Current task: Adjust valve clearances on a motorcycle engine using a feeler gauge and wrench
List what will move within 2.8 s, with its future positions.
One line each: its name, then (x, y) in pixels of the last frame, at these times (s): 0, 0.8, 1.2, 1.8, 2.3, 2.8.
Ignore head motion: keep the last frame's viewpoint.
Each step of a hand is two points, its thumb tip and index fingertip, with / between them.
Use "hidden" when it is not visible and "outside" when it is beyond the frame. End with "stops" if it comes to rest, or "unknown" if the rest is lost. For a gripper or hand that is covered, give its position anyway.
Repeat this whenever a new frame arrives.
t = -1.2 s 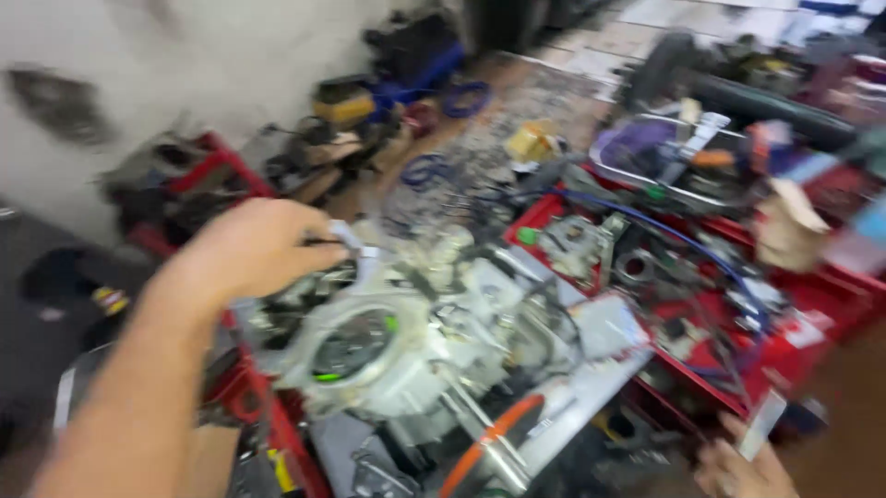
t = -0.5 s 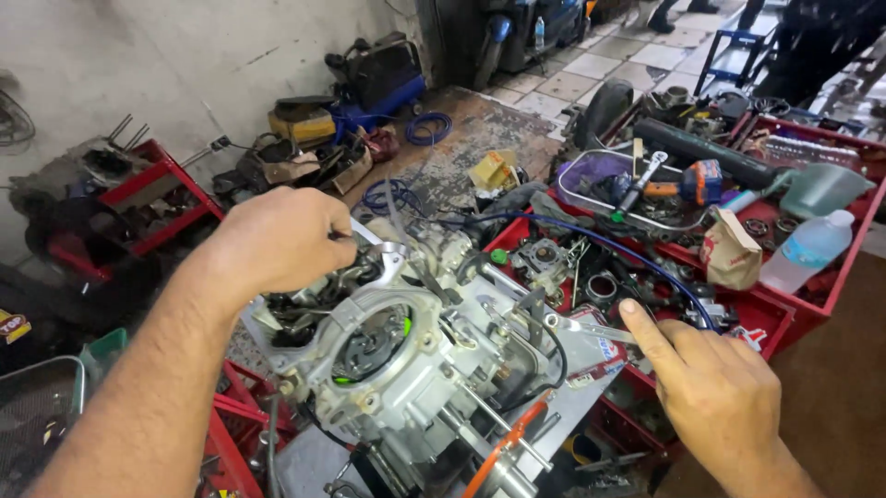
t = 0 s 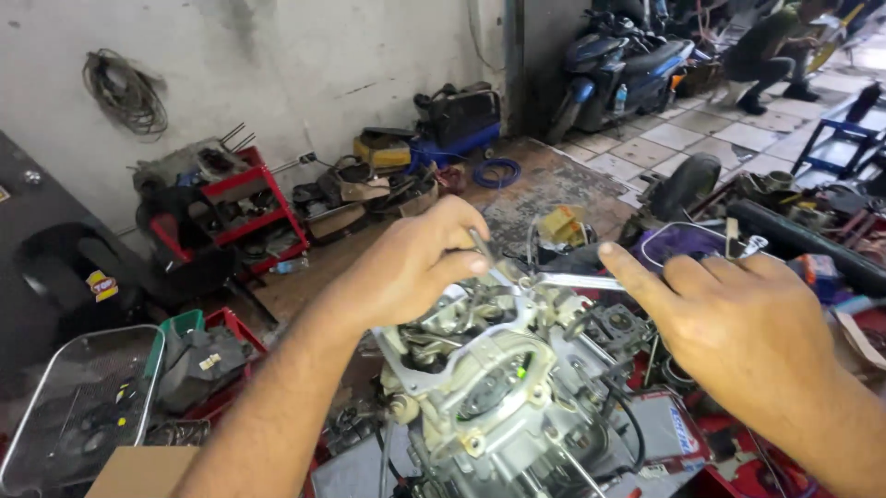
silver combination wrench: (598, 282) (556, 254) stops
thin metal valve adjusting key: (486, 255) (485, 286) (483, 284) stops
left hand: (480, 256)/(476, 232) (485, 258)/(486, 257) (483, 255)/(482, 260) (476, 255)/(485, 255) stops
right hand: (701, 286)/(612, 251) (649, 268)/(565, 211) (644, 283)/(568, 213) stops

